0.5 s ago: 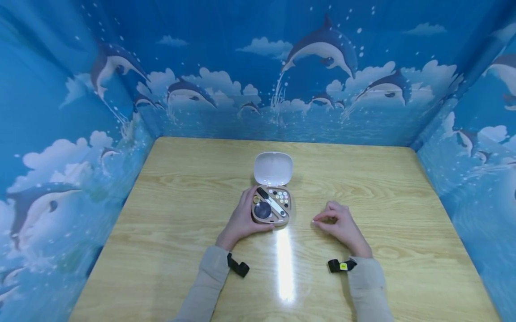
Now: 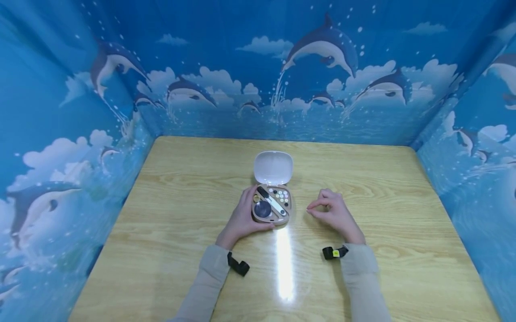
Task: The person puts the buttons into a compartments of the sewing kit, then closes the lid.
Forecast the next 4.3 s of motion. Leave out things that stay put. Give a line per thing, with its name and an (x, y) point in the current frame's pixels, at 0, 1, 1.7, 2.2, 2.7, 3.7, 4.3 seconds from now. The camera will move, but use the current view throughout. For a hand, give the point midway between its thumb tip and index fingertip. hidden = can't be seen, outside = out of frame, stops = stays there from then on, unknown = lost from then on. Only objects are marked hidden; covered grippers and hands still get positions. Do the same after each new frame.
small white button: (308, 211) (340, 216) (340, 220) (338, 215) (328, 203) (291, 186) (279, 189)
right hand: (307, 212) (340, 214) (342, 219) (340, 214) (329, 204) (292, 186) (278, 191)

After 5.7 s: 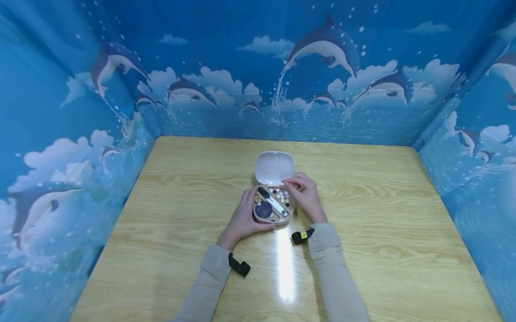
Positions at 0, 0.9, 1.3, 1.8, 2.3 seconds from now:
white sewing kit lid: (275, 167) (274, 168) (275, 177) (274, 187) (273, 198)
right hand: (284, 183) (293, 162) (290, 171) (288, 185) (287, 199)

